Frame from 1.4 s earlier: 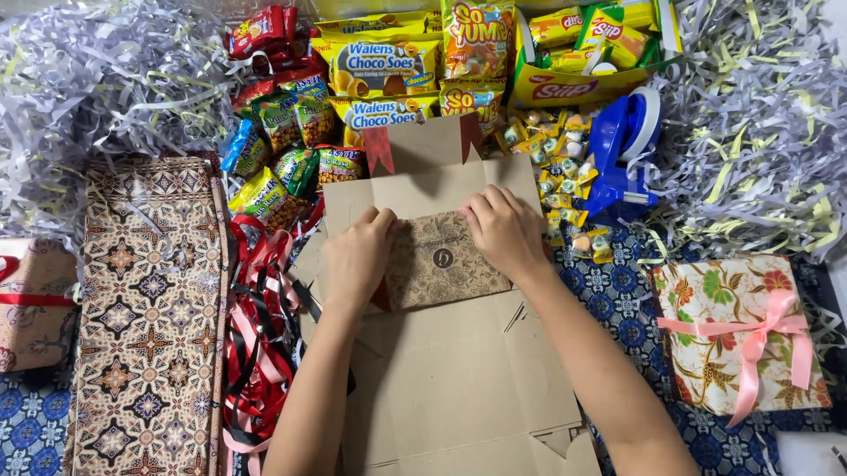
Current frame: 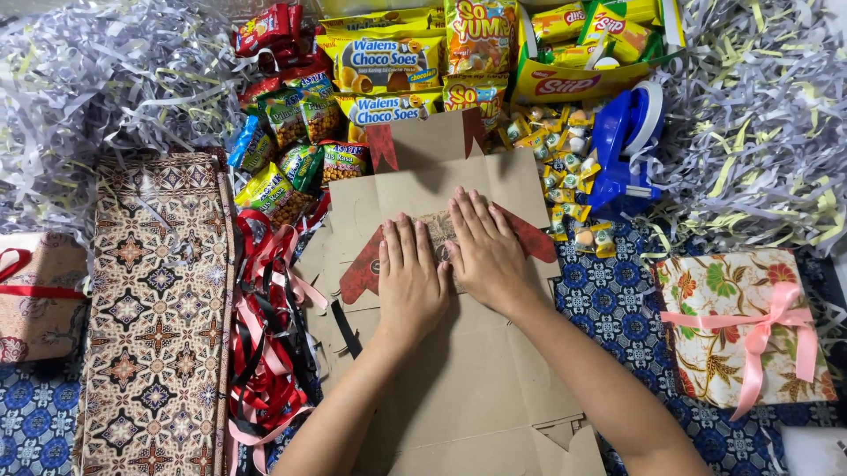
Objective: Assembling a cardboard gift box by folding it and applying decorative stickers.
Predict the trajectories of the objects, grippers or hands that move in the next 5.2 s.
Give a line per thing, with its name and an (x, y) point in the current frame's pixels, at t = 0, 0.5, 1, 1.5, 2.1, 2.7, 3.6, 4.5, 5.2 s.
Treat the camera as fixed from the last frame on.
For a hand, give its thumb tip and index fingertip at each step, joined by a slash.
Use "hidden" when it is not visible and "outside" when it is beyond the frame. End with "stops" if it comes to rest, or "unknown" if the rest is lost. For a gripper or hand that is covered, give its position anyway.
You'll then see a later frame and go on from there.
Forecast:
left hand: (448, 265)/(419, 223) (440, 273)/(420, 226) (436, 304)/(418, 235) (428, 313)/(419, 235) (426, 312)/(419, 240) (429, 304)/(417, 245) (440, 305)/(411, 248) stops
right hand: (449, 241)/(452, 202) (451, 260)/(439, 220) (434, 279)/(440, 227) (427, 291)/(440, 229) (428, 293)/(439, 229) (427, 302)/(439, 228) (435, 302)/(437, 229) (476, 308)/(440, 243) (490, 303)/(453, 245)

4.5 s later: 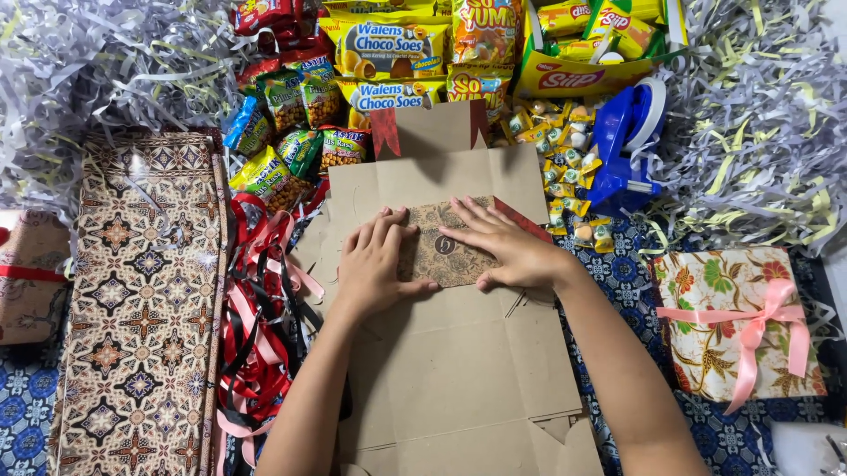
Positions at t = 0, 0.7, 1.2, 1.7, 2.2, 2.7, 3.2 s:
left hand: (438, 291)/(411, 234) (439, 289)/(410, 234) (438, 289)/(411, 234) (439, 289)/(412, 233) (438, 288)/(413, 231) (422, 308)/(417, 226) (416, 313)/(416, 227)
right hand: (474, 294)/(440, 227) (489, 289)/(454, 230) (491, 286)/(457, 237) (450, 287)/(459, 243) (436, 291)/(458, 243) stops

